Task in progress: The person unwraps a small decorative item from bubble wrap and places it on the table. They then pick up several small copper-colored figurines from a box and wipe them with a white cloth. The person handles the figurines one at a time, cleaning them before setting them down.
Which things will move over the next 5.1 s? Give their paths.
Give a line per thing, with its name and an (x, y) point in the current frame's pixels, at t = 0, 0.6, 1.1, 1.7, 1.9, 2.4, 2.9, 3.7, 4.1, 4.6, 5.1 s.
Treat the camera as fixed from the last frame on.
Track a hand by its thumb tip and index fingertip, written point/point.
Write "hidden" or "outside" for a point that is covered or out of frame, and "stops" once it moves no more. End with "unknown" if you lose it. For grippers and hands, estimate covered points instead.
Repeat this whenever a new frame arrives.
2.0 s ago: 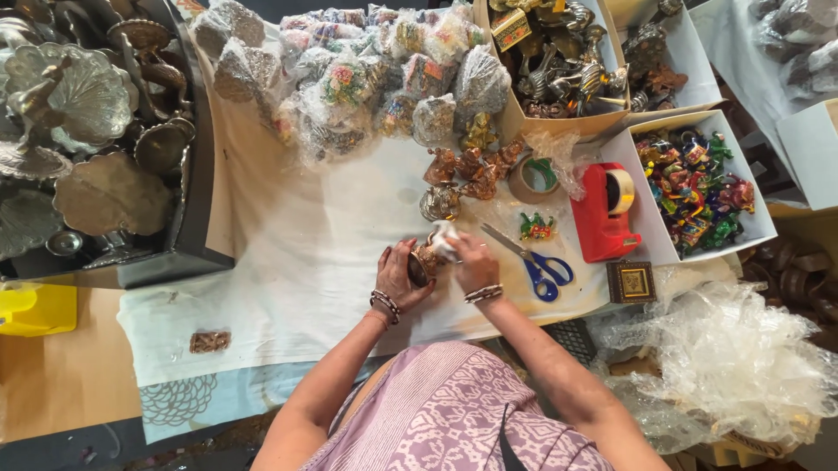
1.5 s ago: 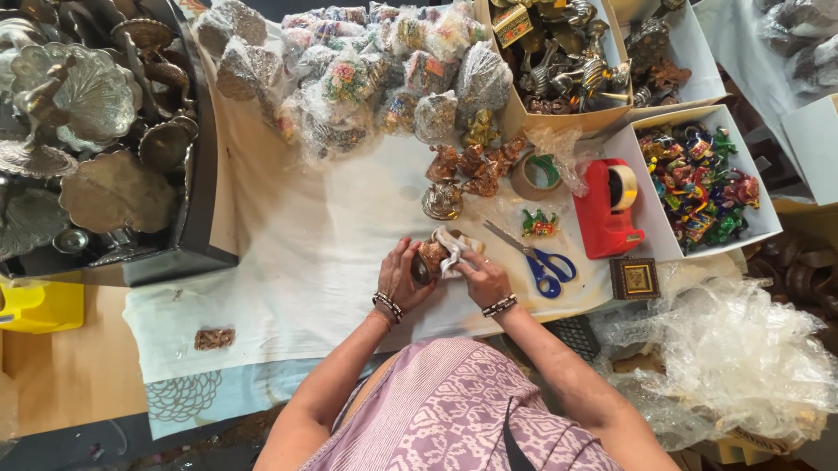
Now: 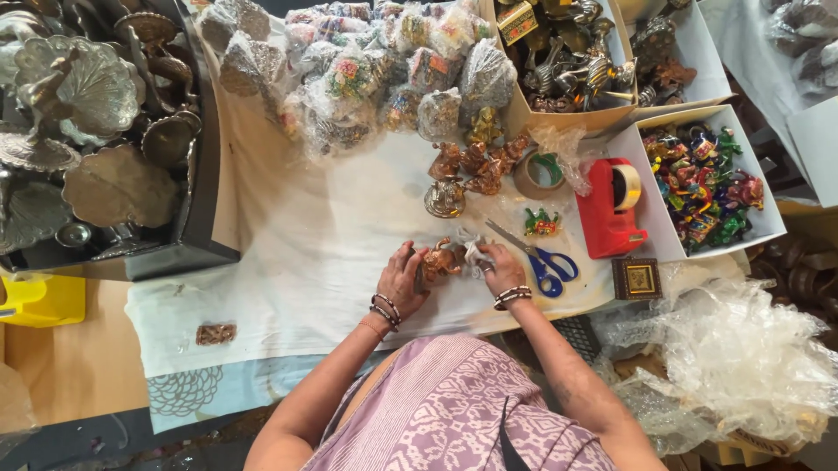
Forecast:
copper-colored deity figurine: (443, 260) (422, 267) (433, 260) (448, 274) (454, 271) (442, 265) (428, 256) (412, 272) (422, 264) stops
white wiping cloth: (475, 256) (435, 248) (480, 244) (465, 256) (478, 258) (499, 247) (483, 246) (411, 247) (438, 261) (465, 234) (464, 248)
left hand: (428, 291)/(425, 247) (432, 283)/(412, 244) (431, 274)/(406, 252) (462, 304)/(445, 258) (457, 313)/(454, 269) (449, 284)/(437, 254) (438, 271)/(405, 239) (432, 277)/(404, 236) (437, 284)/(408, 242) (434, 284)/(412, 247) (432, 285)/(413, 250)
right hand: (484, 263)/(481, 248) (453, 263)/(443, 249) (488, 255)/(487, 242) (475, 265)/(469, 249) (481, 258)/(481, 249) (504, 247)/(504, 239) (490, 245)/(489, 238) (428, 257)/(415, 242) (457, 275)/(446, 267) (479, 243)/(467, 232) (475, 253)/(464, 247)

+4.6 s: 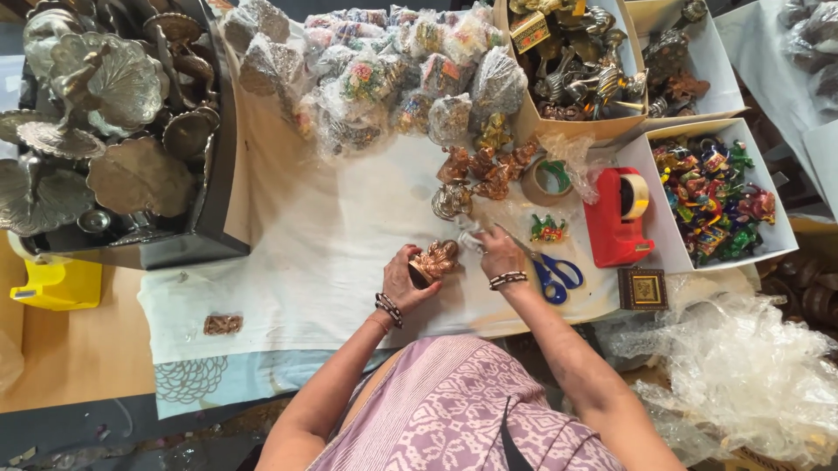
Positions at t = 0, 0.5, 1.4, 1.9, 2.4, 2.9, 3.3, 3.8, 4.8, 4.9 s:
white wiping cloth: (471, 237) (470, 251) (448, 242) (470, 259) (464, 263) (443, 248) (448, 249) (450, 259) (449, 262) (461, 261)
right hand: (485, 246)/(474, 235) (481, 256)/(470, 250) (464, 249)/(453, 236) (481, 272)/(466, 263) (480, 271)/(469, 265) (452, 264)/(451, 248) (458, 260)/(453, 245) (467, 273)/(455, 263) (462, 279)/(454, 267) (477, 277)/(467, 266)

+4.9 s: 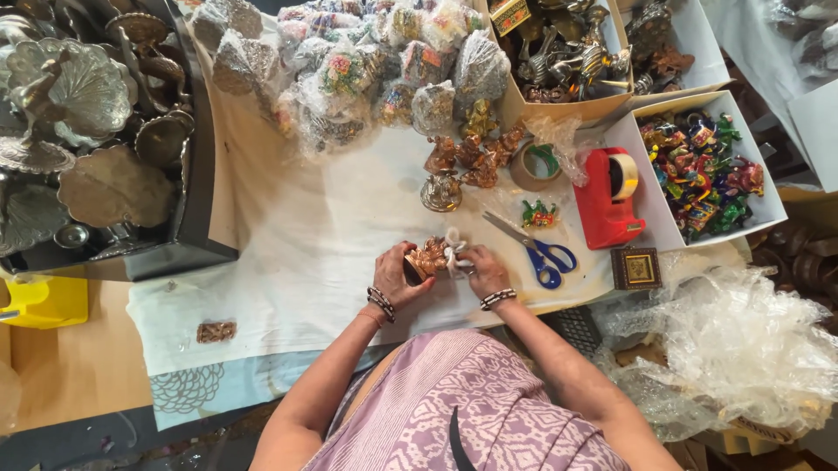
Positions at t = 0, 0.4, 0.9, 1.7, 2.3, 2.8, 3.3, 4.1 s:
copper-colored deity figurine: (426, 260) (420, 265) (427, 261) (430, 261) (429, 261) (424, 265) (431, 262) (442, 269)
white wiping cloth: (454, 253) (429, 247) (446, 236) (463, 250) (463, 253) (439, 241) (457, 242) (463, 238)
left hand: (432, 279)/(413, 245) (430, 281)/(412, 246) (433, 281)/(413, 245) (433, 283)/(415, 246) (432, 283)/(415, 246) (431, 282)/(414, 246) (433, 281)/(410, 246) (430, 297)/(425, 264)
right hand: (472, 268)/(460, 257) (451, 257)/(438, 247) (457, 246)/(447, 232) (475, 255)/(466, 250) (476, 259)/(466, 251) (453, 251)/(444, 233) (473, 254)/(461, 239) (475, 245)/(463, 236)

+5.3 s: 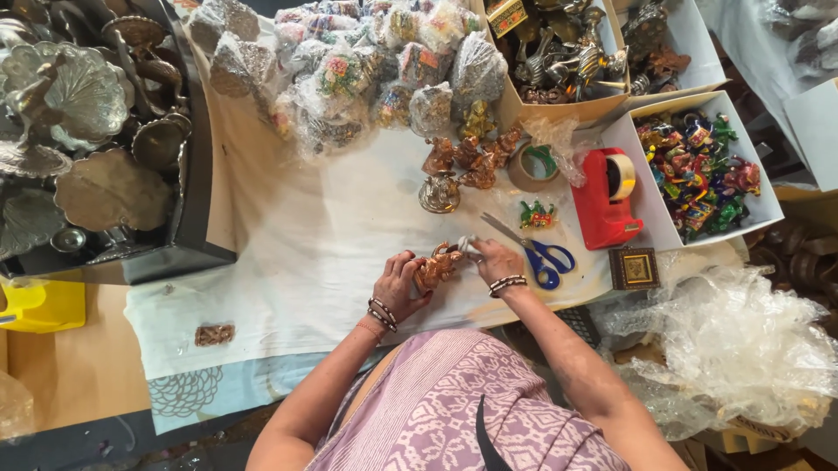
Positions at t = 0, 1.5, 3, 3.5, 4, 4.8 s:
white wiping cloth: (467, 246) (447, 234) (480, 243) (482, 241) (483, 238) (456, 251)
left hand: (428, 292)/(420, 260) (428, 279)/(413, 244) (437, 276)/(417, 243) (440, 279)/(417, 246) (443, 277)/(414, 247) (449, 282)/(416, 251)
right hand: (472, 253)/(472, 241) (456, 249)/(452, 236) (491, 255)/(485, 243) (487, 249)/(485, 240) (488, 247)/(486, 239) (476, 258)/(466, 250)

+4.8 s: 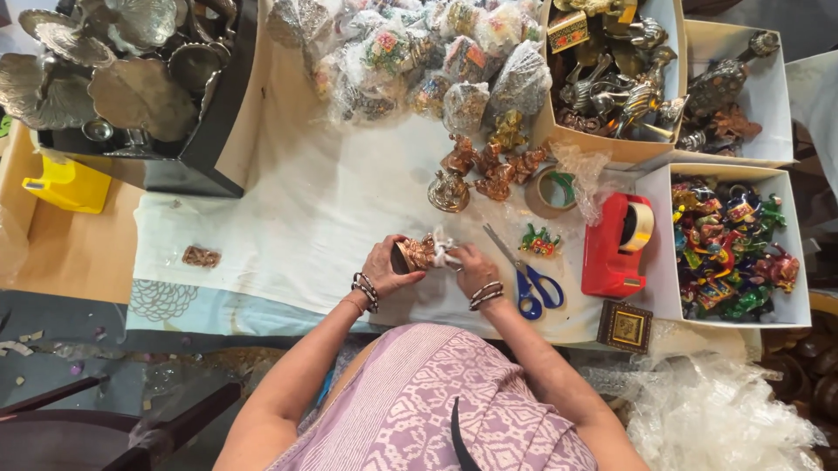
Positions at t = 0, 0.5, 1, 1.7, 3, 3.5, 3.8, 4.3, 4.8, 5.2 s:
copper-colored deity figurine: (415, 254) (410, 256) (422, 251) (435, 251) (411, 232) (403, 231) (389, 213) (412, 220) (412, 231) (404, 224)
white wiping cloth: (443, 250) (423, 239) (462, 261) (449, 207) (443, 239) (430, 231) (408, 267) (425, 233) (446, 219) (434, 234)
left hand: (423, 277)/(404, 237) (422, 277)/(404, 239) (429, 265)/(402, 240) (408, 230)/(453, 241) (390, 212)/(415, 209) (378, 206)/(410, 204) (357, 192)/(392, 190) (394, 202)/(426, 206) (386, 202)/(422, 202) (380, 201)/(407, 192)
right hand: (459, 263)/(452, 253) (443, 256)/(430, 243) (460, 255)/(459, 253) (445, 237)/(448, 205) (445, 251)/(450, 240) (435, 251)/(433, 237) (426, 294)/(422, 283) (421, 262)/(423, 241) (451, 239)/(446, 223) (446, 263)/(439, 246)

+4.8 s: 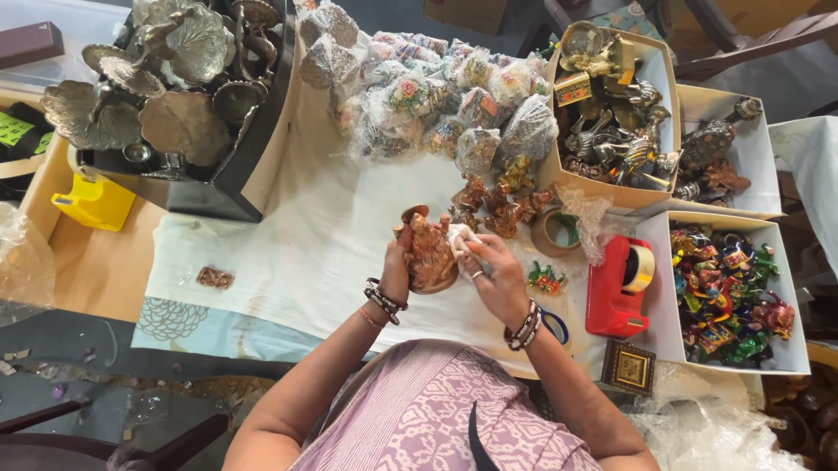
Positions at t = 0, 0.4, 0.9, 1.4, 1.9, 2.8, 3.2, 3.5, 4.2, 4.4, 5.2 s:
copper-colored deity figurine: (427, 251) (418, 246) (426, 254) (425, 254) (413, 238) (420, 240) (418, 237) (424, 236) (429, 243) (436, 261) (434, 259)
white wiping cloth: (460, 239) (449, 253) (457, 252) (456, 262) (443, 255) (467, 239) (448, 250) (455, 249) (444, 258) (460, 245) (454, 245)
left hand: (404, 223)/(436, 225) (396, 223)/(421, 217) (407, 224)/(441, 226) (404, 228)/(436, 226) (390, 213)/(418, 207) (418, 234)/(424, 221) (437, 241)/(428, 225) (430, 236)/(433, 228) (435, 240)/(444, 239) (433, 241)/(446, 235) (440, 247)/(444, 247)
right hand: (464, 258)/(459, 244) (460, 280)/(453, 263) (472, 273)/(461, 262) (474, 274)/(461, 260) (455, 278)/(447, 269) (467, 261)/(469, 242) (435, 279)/(437, 266) (456, 268)/(457, 255) (441, 287)/(444, 273) (462, 260)/(466, 248) (453, 277)/(449, 268)

